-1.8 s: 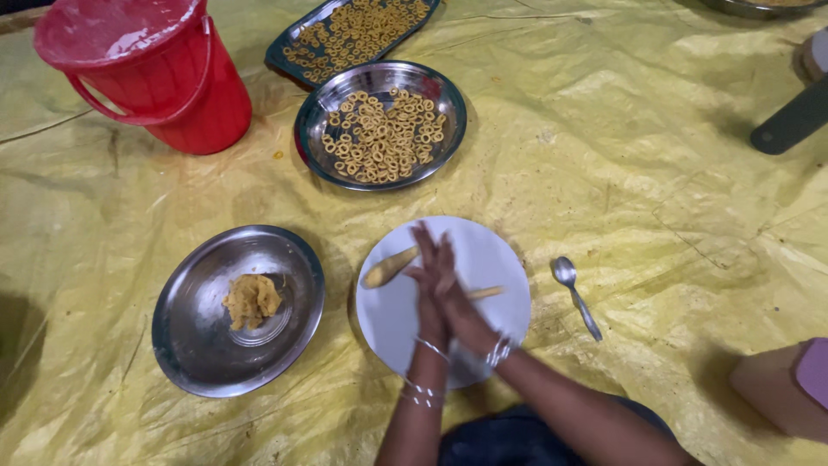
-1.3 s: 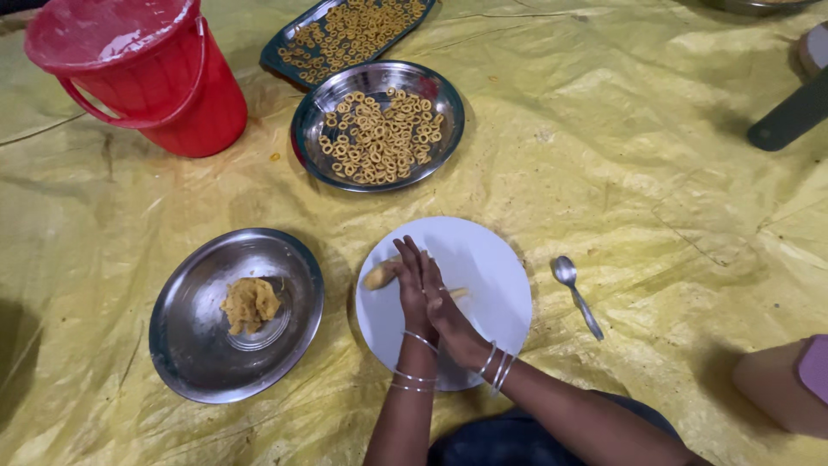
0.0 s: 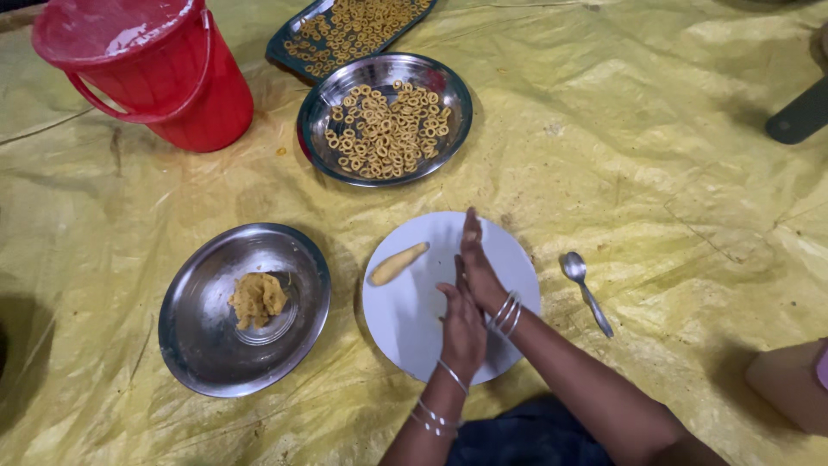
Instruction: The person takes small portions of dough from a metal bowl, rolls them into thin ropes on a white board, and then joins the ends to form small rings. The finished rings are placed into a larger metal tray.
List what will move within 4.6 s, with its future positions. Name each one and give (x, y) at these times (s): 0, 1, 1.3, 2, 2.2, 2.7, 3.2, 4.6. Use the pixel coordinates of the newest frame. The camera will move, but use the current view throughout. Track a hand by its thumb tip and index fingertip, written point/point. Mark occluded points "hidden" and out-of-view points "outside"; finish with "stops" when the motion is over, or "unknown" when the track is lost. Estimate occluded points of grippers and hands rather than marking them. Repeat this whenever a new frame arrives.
small dough strip: hidden (459, 269) (468, 248) (443, 271) (448, 275) (453, 278) (456, 293) (441, 296)
left hand: (435, 283)/(462, 257) (457, 278)/(410, 240) (440, 279)/(433, 268) (427, 271)/(428, 262) (434, 265)/(437, 261) (445, 268)/(440, 255) (453, 289)/(428, 256) (442, 285)/(433, 265)
right hand: (463, 235)/(468, 207) (464, 258)/(456, 255) (465, 256)/(463, 250) (461, 266)/(456, 252) (459, 268)/(452, 255) (456, 276)/(458, 259) (466, 281)/(458, 270) (463, 285)/(464, 272)

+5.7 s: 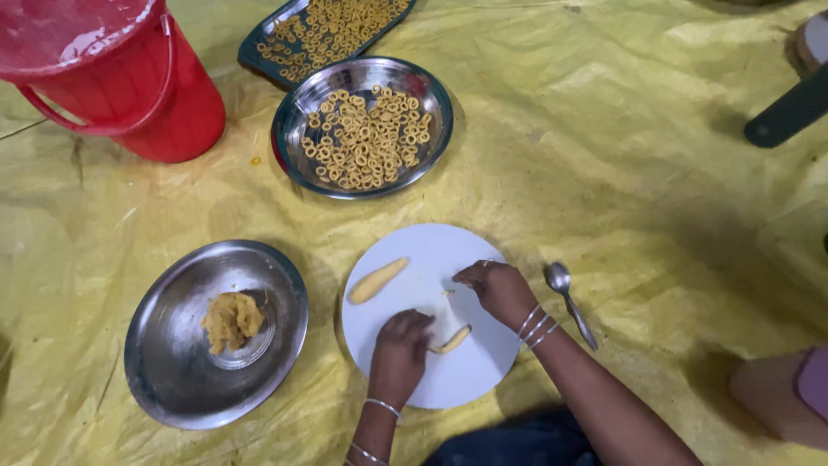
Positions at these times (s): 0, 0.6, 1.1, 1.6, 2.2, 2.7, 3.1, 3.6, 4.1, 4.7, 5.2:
thin dough rope: (446, 346) (438, 333) (447, 322) (425, 326) (429, 296) (421, 308) (422, 327) (431, 327) (438, 324) (422, 315) (430, 313)
left hand: (427, 335)/(430, 317) (436, 333)/(432, 302) (455, 327)/(449, 321) (413, 325)/(397, 308) (488, 285)/(460, 243) (482, 294)/(448, 254) (473, 334)/(453, 290) (435, 334)/(438, 324) (436, 337)/(440, 320) (483, 325)/(458, 289) (478, 312)/(456, 279)
right hand: (466, 280)/(457, 276) (462, 293)/(453, 279) (462, 301)/(453, 282) (462, 299)/(454, 291) (482, 269)/(478, 256) (482, 270)/(477, 258) (480, 275)/(473, 264) (457, 318)/(459, 317) (459, 320)/(455, 312) (479, 281)/(477, 267) (477, 285)/(475, 272)

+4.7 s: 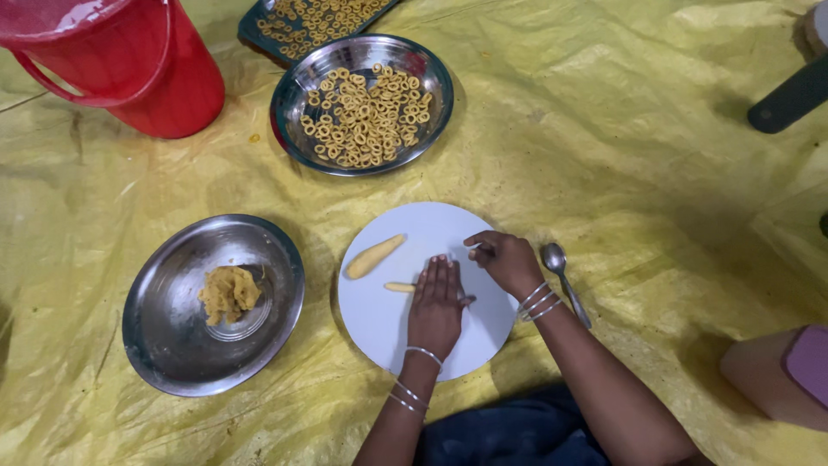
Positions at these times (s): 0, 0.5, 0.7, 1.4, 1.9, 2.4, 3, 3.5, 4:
thin dough rope: (414, 287) (421, 286) (415, 303) (421, 307) (424, 314) (424, 302) (424, 307) (423, 301) (421, 282)
left hand: (474, 300)/(451, 264) (469, 287)/(449, 255) (477, 323)/(453, 284) (465, 330)/(438, 293) (465, 354)/(432, 312) (455, 331)/(434, 286) (473, 344)/(443, 295) (467, 331)/(443, 283) (475, 300)/(449, 262)

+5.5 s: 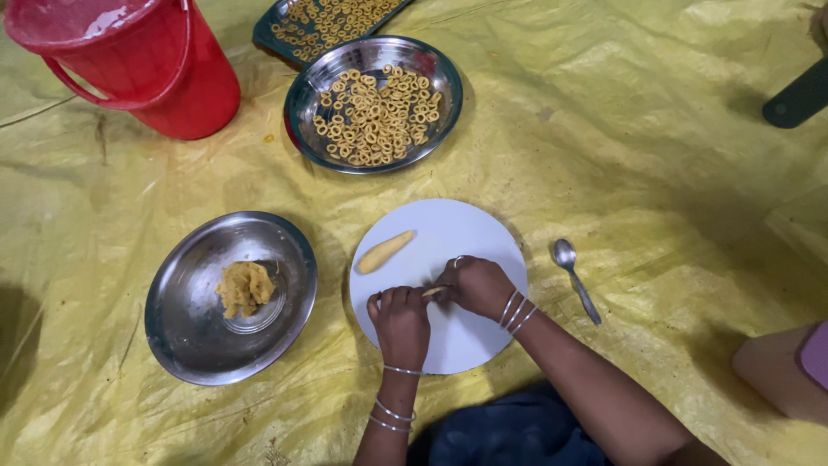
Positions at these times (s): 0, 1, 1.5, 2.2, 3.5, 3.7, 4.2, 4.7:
thin dough rope: (424, 293) (399, 298) stops
small dough ring: hidden (439, 273) (439, 277) (441, 280) (441, 283) (442, 286) (443, 289) (437, 287)
left hand: (428, 297)/(420, 293) (430, 283)/(435, 279) (428, 271)/(431, 269) (432, 282)/(430, 264) (436, 279)/(441, 274) (439, 280)/(440, 267) (441, 289)/(437, 264) (447, 293)/(440, 267)
right hand: (441, 296)/(441, 289) (455, 265)/(452, 257) (450, 271)/(444, 264) (447, 275)/(439, 257) (466, 248)/(464, 231) stops

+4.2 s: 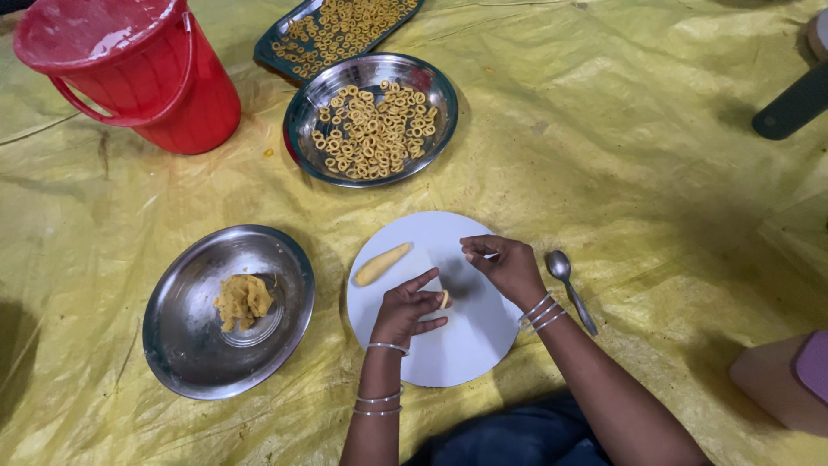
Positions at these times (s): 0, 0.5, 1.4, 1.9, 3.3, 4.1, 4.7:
small dough ring: (444, 299) (437, 297) (466, 322) hidden (436, 290) hidden hidden
left hand: (441, 298)/(437, 274) (448, 302)/(440, 277) (472, 331)/(470, 320) (467, 321)/(464, 321) (434, 291)/(417, 268) (380, 149)/(367, 108) (373, 209)/(374, 200)
right hand: (467, 255)/(465, 241) (468, 256)/(466, 242) (464, 261)/(464, 250) (467, 271)/(463, 258) (456, 274)/(450, 262) (462, 276)/(451, 266) (455, 272)/(450, 265)

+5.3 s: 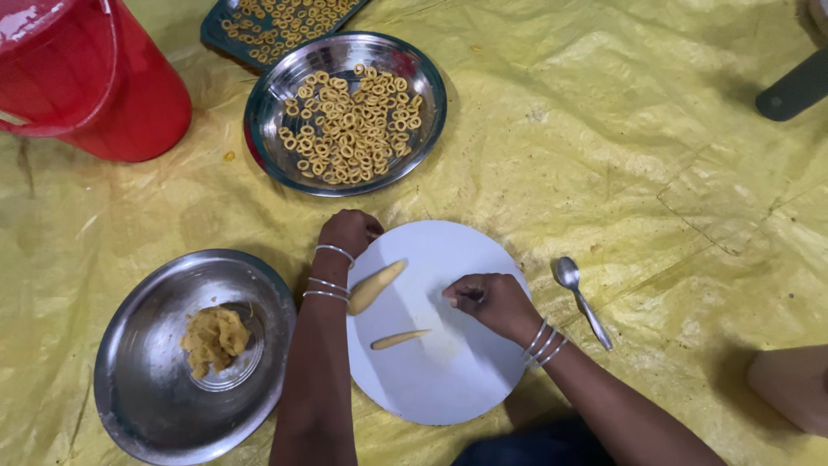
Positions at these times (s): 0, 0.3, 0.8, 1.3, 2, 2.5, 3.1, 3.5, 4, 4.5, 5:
thin dough rope: (399, 339) (399, 339) (399, 339) (412, 325) (411, 345) (422, 354) (418, 344) (422, 353) (416, 330) (413, 313) (409, 296)
left hand: (373, 235)/(379, 232) (368, 235)/(372, 234) (356, 189)/(351, 195) (439, 338)/(441, 329) (357, 341)/(374, 308) (360, 341)/(377, 309) (363, 343)/(380, 309) (365, 343)/(380, 310) (381, 344)/(386, 316) (489, 314)/(456, 262) (476, 256)/(436, 220)
right hand: (454, 302)/(449, 293) (454, 303)/(450, 294) (456, 300)/(453, 292) (460, 302)/(460, 293) (405, 417)/(411, 352) (399, 446)/(413, 364) (408, 426)/(424, 349) (411, 433)/(425, 357) (414, 390)/(423, 318) (487, 281)/(504, 234) (488, 278)/(508, 229)

